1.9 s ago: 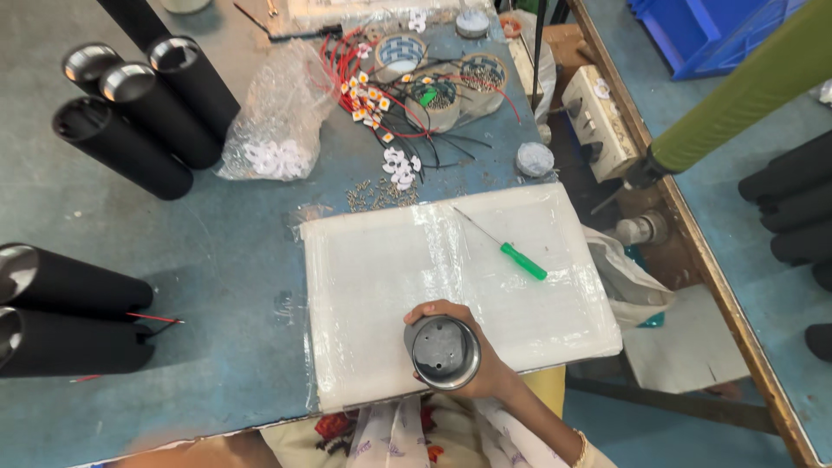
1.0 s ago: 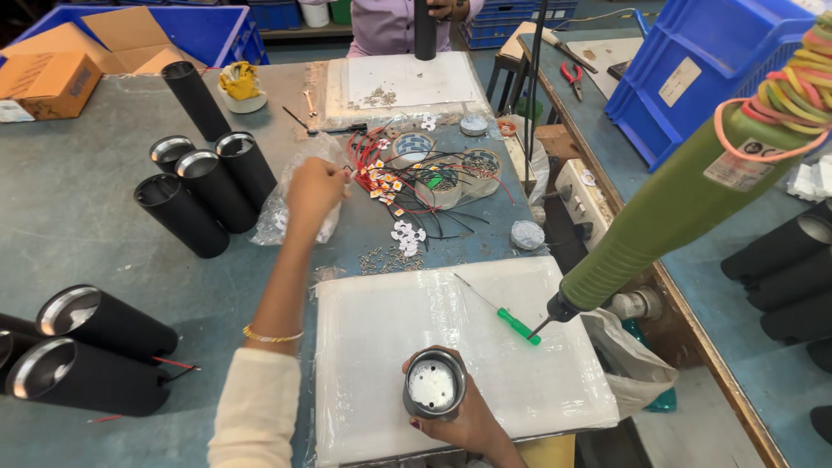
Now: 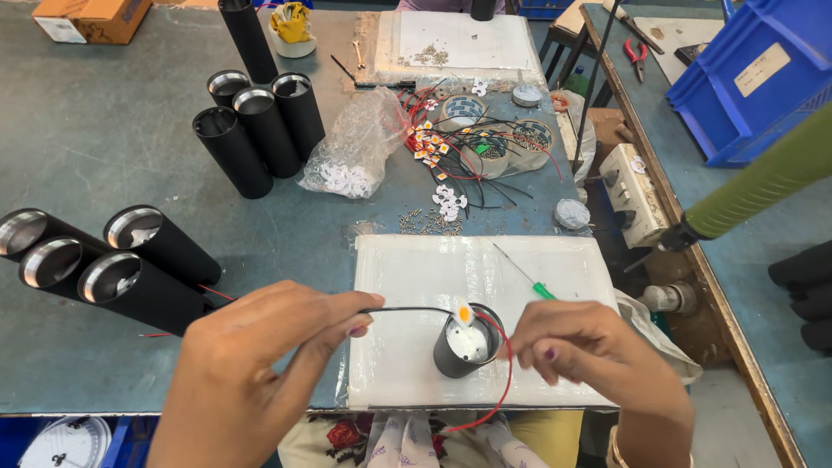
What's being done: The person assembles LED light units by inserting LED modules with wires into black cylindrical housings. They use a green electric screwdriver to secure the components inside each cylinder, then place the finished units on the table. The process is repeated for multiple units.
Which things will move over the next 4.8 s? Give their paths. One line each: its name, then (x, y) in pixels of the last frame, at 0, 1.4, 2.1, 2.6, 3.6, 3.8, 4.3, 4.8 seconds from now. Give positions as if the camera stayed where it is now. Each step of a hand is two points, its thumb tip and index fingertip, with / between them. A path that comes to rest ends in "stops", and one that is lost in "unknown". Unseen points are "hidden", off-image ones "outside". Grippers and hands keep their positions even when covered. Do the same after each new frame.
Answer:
black cylindrical housing: (465, 343) (465, 343) (465, 343) (465, 343) (471, 371) (468, 355) (474, 338) (474, 345)
LED module with red and black wires: (464, 313) (430, 247) (449, 260) (465, 274) (450, 331) (438, 339) (454, 303) (475, 302)
left hand: (350, 333)/(361, 309) (416, 326)/(414, 311) (433, 332)/(429, 321) (435, 341)/(433, 331) (461, 380)/(447, 378) (454, 394)/(440, 361) (493, 376)/(451, 309) (488, 386)/(469, 305)
right hand: (539, 344)/(512, 346) (483, 316)/(475, 301) (479, 338)/(477, 323) (481, 341)/(479, 326) (480, 365)/(473, 357) (476, 347)/(472, 340) (481, 334)/(485, 329) (519, 338)/(513, 306)

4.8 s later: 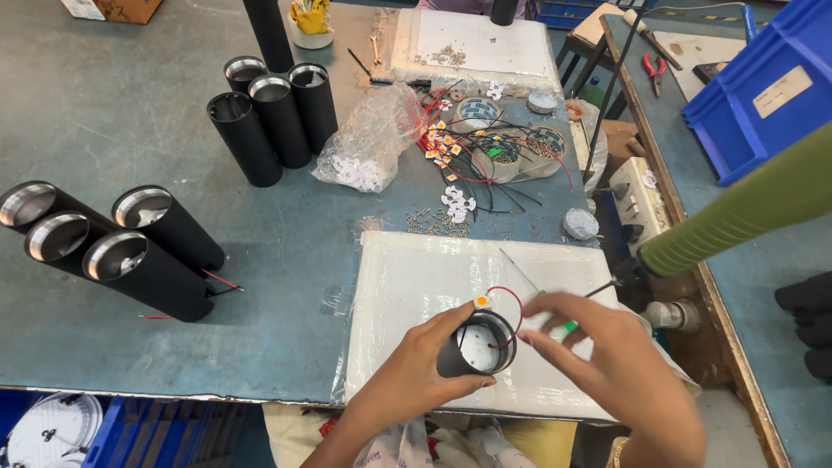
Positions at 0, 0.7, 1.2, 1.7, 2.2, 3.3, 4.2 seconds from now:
black cylindrical housing: (478, 344) (462, 338) stops
LED module with red and black wires: (482, 302) (468, 304) (465, 312) stops
left hand: (490, 386)/(476, 304) (466, 323)/(464, 293) (465, 328)/(462, 301) (467, 336)/(463, 316) (462, 335)/(464, 317) (463, 320)/(462, 329) (457, 324)/(458, 329)
right hand: (526, 341)/(522, 308) (514, 321)/(508, 293) (504, 314)/(507, 295) (496, 342)/(505, 325) (497, 330)/(497, 312) (497, 390)/(491, 304) (604, 234)/(610, 220)

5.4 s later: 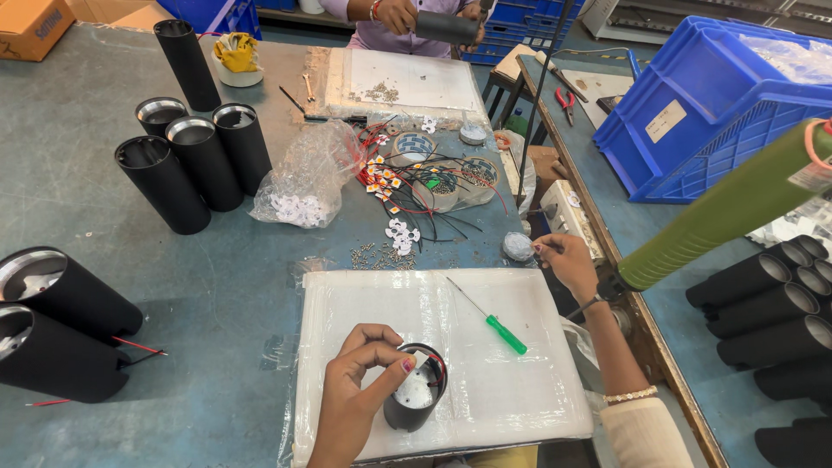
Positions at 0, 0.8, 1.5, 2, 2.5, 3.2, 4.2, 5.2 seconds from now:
thin paste applicator stick: (534, 251) (536, 257) (534, 250) (530, 245) (508, 276) (454, 349) (429, 364) (441, 364)
left hand: (408, 366)/(411, 371) (405, 366)/(409, 371) (406, 366)/(409, 372) (407, 368)/(411, 369) (401, 370)/(410, 359) (400, 360)/(407, 372) (390, 359)/(402, 371) (392, 360)/(403, 371)
right hand: (536, 245)/(533, 244) (547, 254)/(546, 252) (540, 250)/(539, 249) (533, 244)/(532, 242) (594, 276)/(593, 268) (485, 358)/(484, 344) (452, 383)/(437, 368) (472, 373)/(460, 367)

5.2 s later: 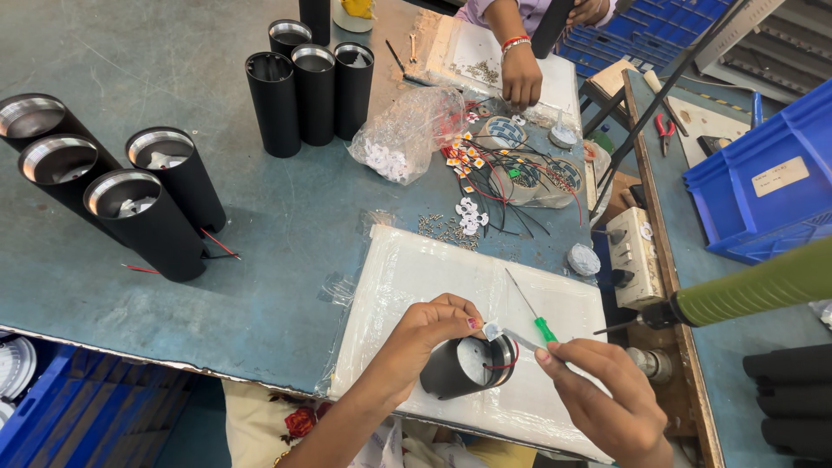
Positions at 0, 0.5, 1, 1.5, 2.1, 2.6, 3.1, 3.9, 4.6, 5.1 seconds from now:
LED module with red and black wires: (491, 330) (492, 331) (488, 347) (493, 353) (484, 354) (495, 359) (493, 351) (491, 360) hidden hidden
thin paste applicator stick: (523, 342) (582, 281) (605, 263) hidden hidden hidden hidden hidden hidden hidden
left hand: (470, 325)/(477, 339) (474, 329)/(472, 344) (472, 351)/(479, 347) (474, 358)/(477, 354) (469, 362)/(471, 355) (492, 367)/(486, 358) (487, 363)/(491, 346) (483, 364)/(487, 352) (471, 359)/(480, 347) (470, 358)/(472, 342)
right hand: (550, 360)/(546, 350) (584, 302)/(591, 295) (611, 264)/(607, 263) (558, 325)/(551, 312) (500, 363)/(500, 351) (507, 364)/(509, 350) (513, 369)/(509, 356) (518, 409)/(502, 375) (513, 402)/(504, 376) (500, 398)/(492, 379)

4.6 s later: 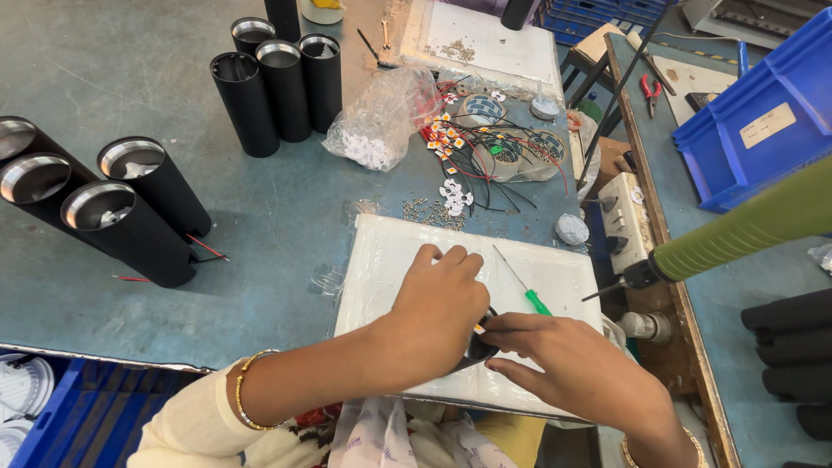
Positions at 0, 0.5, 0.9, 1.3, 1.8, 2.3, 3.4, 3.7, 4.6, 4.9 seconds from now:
left hand: (452, 331)/(461, 318) (454, 331)/(456, 315) (449, 330)/(449, 317) (451, 333)/(452, 318) (452, 340)/(452, 318) (444, 333)/(452, 317) (461, 339)/(462, 322) (456, 350)/(456, 326) (464, 348)/(457, 328) (463, 350)/(457, 329)
right hand: (494, 367)/(486, 344) (480, 365)/(474, 348) (481, 365)/(472, 338) (485, 362)/(477, 339) (488, 361)/(474, 335) (481, 359)/(469, 332) (475, 371)/(470, 348) (473, 374)/(470, 352) stops

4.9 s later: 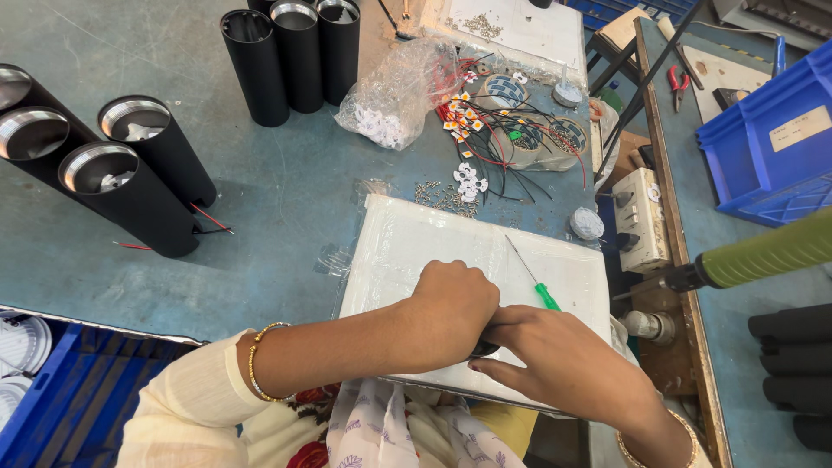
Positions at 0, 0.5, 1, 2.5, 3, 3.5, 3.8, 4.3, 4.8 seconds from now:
black cylindrical housing: (477, 341) (478, 341) (477, 341) (476, 332) (468, 338) (464, 352) (468, 343) (468, 343) (467, 349)
LED module with red and black wires: hidden hidden hidden hidden (465, 334) (461, 348) (465, 343) (465, 343) (465, 352)
white plastic LED holder: hidden hidden hidden hidden hidden hidden (471, 184) (467, 173) (471, 348)
left hand: (473, 343)/(468, 321) (475, 341)/(467, 321) (472, 338)/(467, 319) (478, 338)/(476, 309) (467, 378)/(484, 304) (474, 393)/(472, 317) (475, 391)/(458, 305) stops
right hand: (478, 370)/(481, 347) (480, 368)/(479, 345) (477, 372)/(481, 353) (489, 373)/(479, 338) (529, 358)/(514, 328) (517, 260)/(522, 252) (485, 200)/(478, 182) (476, 187)/(468, 176) (479, 344)/(469, 339)

